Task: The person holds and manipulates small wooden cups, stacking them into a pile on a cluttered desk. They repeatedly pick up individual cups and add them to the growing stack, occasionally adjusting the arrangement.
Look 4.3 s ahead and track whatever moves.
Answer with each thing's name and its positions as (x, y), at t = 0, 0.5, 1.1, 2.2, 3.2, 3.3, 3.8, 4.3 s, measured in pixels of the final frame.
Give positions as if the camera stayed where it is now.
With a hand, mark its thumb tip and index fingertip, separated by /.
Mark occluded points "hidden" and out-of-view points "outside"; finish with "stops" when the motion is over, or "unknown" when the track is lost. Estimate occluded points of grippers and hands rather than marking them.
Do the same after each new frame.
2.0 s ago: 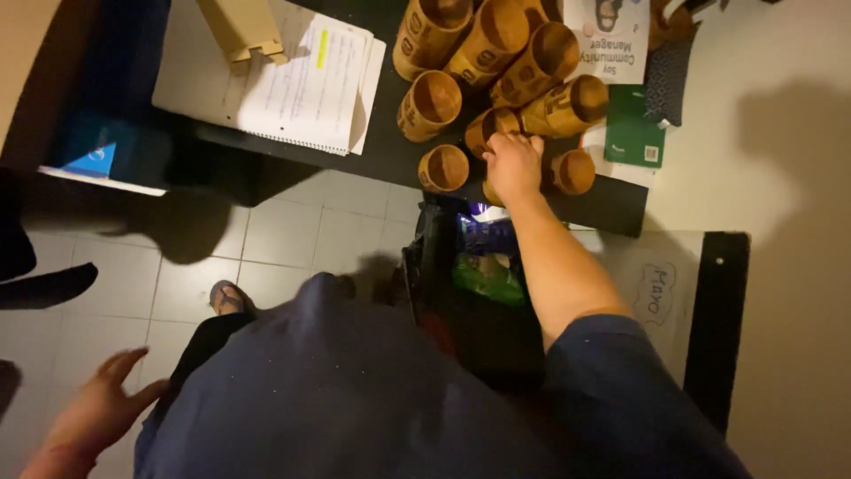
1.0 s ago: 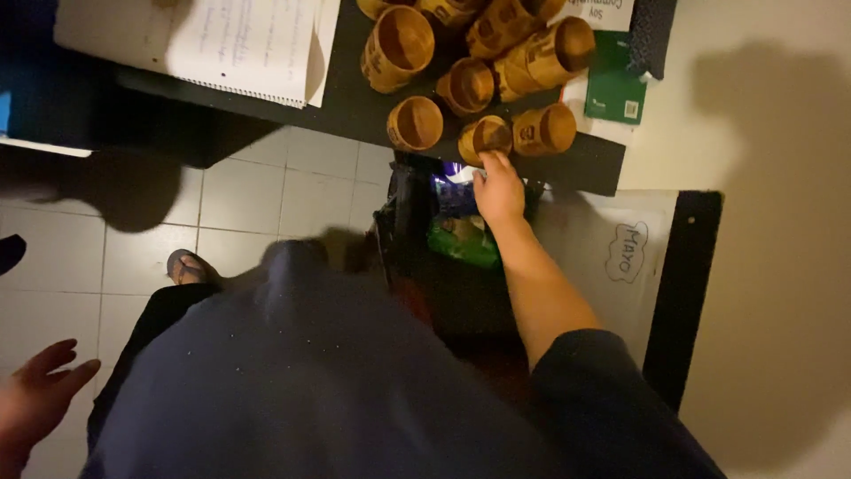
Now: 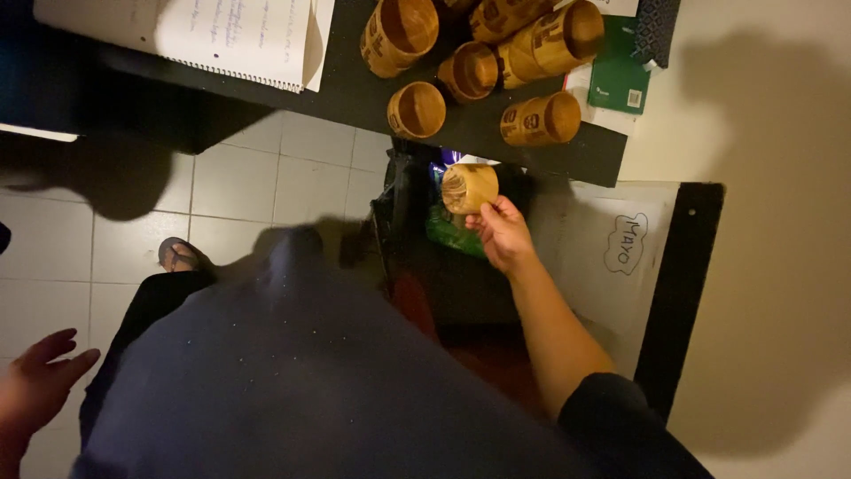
wooden cup with streaked base: (469, 189) (475, 188) (484, 159) (483, 64) (480, 69) stops
left hand: (94, 353)/(75, 331) (98, 357)/(81, 336) (97, 353)/(77, 335) (89, 378)/(69, 362) (92, 371)/(73, 356) (94, 372)/(73, 357) (90, 371)/(69, 353) (87, 371)/(66, 356)
right hand: (482, 205)/(483, 202) (492, 204)/(490, 199) (486, 190)/(488, 185) (513, 93)/(504, 88) (518, 97)/(498, 86) (517, 101)/(500, 85) (491, 99)/(487, 92) (493, 101)/(491, 98)

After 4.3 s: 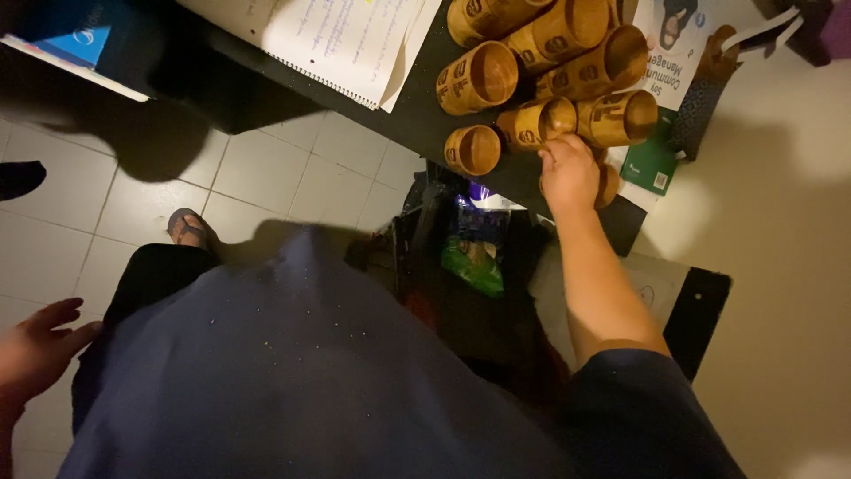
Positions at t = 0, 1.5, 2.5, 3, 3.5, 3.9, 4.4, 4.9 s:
small engraved wooden cup: (472, 149) (503, 146) (507, 64) stops
small engraved wooden cup: (605, 185) (605, 185) (605, 185) (605, 185) (596, 185) (590, 127) (573, 119) (573, 118)
left hand: (101, 323)/(81, 303) (106, 312)/(88, 289) (99, 323)/(82, 302) (73, 316)/(46, 299) (64, 289)/(39, 263) (62, 306)/(31, 287) (64, 314)/(37, 292) (67, 309)/(42, 286)
right hand: (547, 154)/(546, 151) (492, 176)/(500, 172) (496, 94)/(507, 95) (616, 193)/(619, 171) (583, 208)/(591, 198) (579, 161)/(588, 153) (567, 148)/(574, 135) (567, 147)/(574, 133)

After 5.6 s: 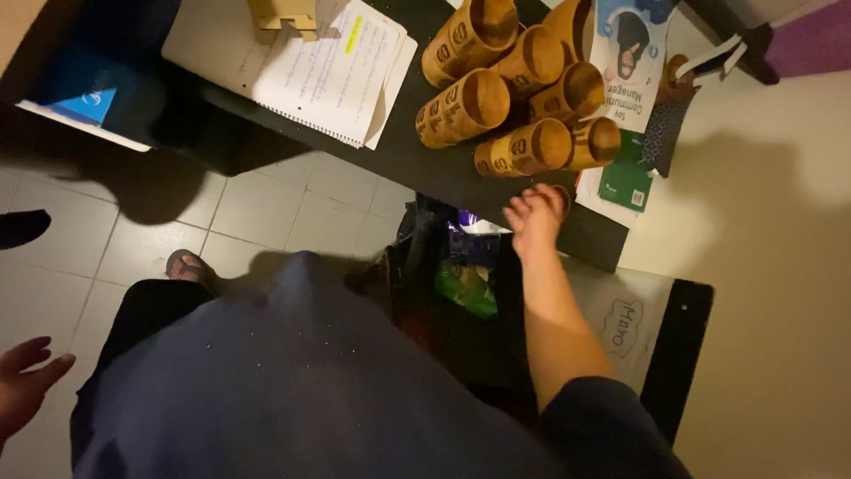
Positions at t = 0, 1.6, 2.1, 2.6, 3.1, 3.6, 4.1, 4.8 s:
wide engraved wooden cup with dark base: (549, 202) (544, 205) (507, 219) (358, 267) (164, 274) (29, 214) outside outside
left hand: (74, 353)/(50, 334) (43, 357)/(19, 337) outside outside outside outside outside outside
right hand: (533, 195)/(539, 184) (544, 219)/(550, 216) (496, 213)/(508, 212) (343, 287)/(369, 273) (140, 246)/(142, 275) outside outside outside

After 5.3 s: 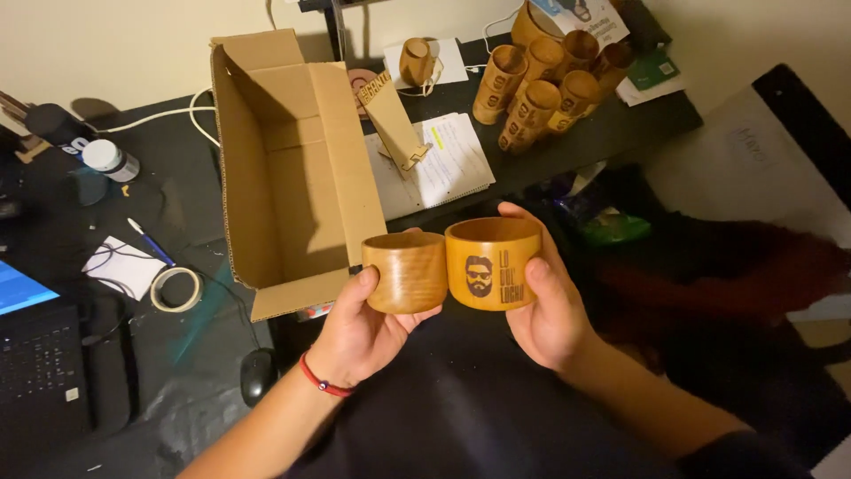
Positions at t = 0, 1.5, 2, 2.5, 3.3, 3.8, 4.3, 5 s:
wide engraved wooden cup with dark base: (493, 263) (537, 233) (622, 79) (525, 42) stops
brown polished wooden cup: (404, 271) (414, 259) (468, 188) (506, 148) (516, 138) (527, 128) (572, 87) (559, 39)
left hand: (371, 264)/(420, 239) (423, 295)/(400, 220) (494, 190)/(453, 150) (547, 129)/(485, 117) (555, 120)/(494, 111) (565, 113)/(507, 97) (609, 83)/(562, 37) (532, 135)/(510, 114)
right hand: (530, 259)/(505, 208) (574, 225)/(546, 214) (625, 87)/(665, 23) (544, 46)/outside (542, 53)/outside (544, 54)/outside (613, 85)/(591, 59) (580, 41)/(586, 28)

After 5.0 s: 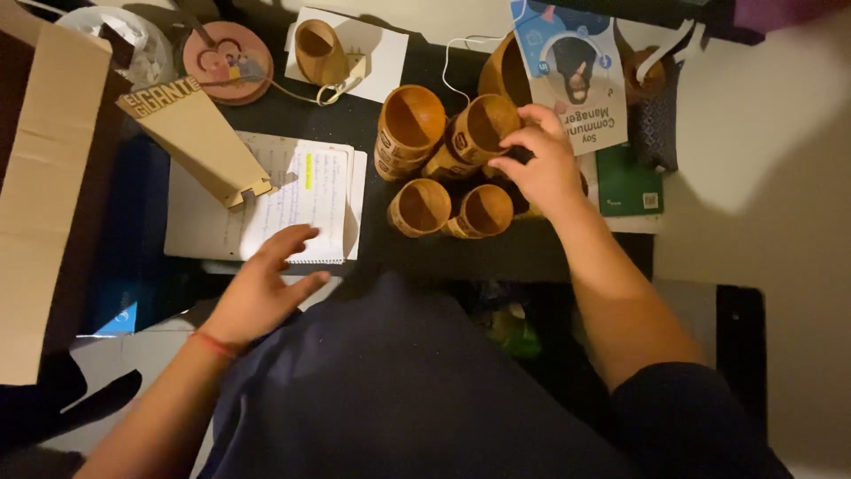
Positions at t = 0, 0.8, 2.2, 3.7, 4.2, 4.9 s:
small engraved wooden cup: (484, 210) (484, 210) (429, 197) stops
engraved wooden cup: (561, 187) (561, 187) (561, 187) (600, 173) (550, 137) (535, 143)
left hand: (327, 279)/(320, 230) (315, 277)/(306, 232) (290, 301)/(280, 255) unknown
right hand: (494, 157)/(508, 143) (513, 172)/(513, 142) (444, 219)/(444, 213) (579, 212)/(587, 199) (553, 171)/(557, 157) (543, 176)/(542, 163)

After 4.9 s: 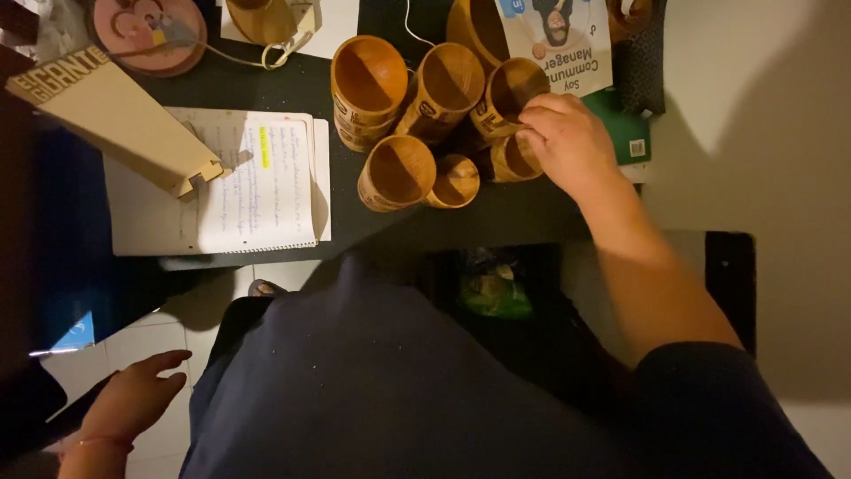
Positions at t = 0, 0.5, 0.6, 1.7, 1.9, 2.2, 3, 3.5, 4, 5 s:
light engraved wooden cup: (515, 157) (515, 157) (519, 153) (464, 175) stops
engraved wooden cup with spotted base: hidden hidden hidden (507, 158) (507, 158) (506, 157) (561, 197) (561, 202) (563, 199) (536, 203)
left hand: (176, 373)/(189, 353) (182, 379)/(180, 358) (180, 380)/(179, 358) (182, 384)/(179, 367) (183, 388)/(178, 370) (182, 387)/(179, 370) (216, 342)/(215, 327) (179, 378)/(182, 359) (190, 374)/(186, 358) (191, 375)/(189, 359)
right hand: (523, 134)/(521, 118) (518, 189)/(526, 155) (520, 188)/(522, 161) (478, 212)/(471, 186) (537, 195)/(530, 167) (512, 195)/(505, 169) (579, 223)/(580, 213) (582, 230)/(576, 203) (588, 229)/(576, 178) (568, 234)/(567, 221)

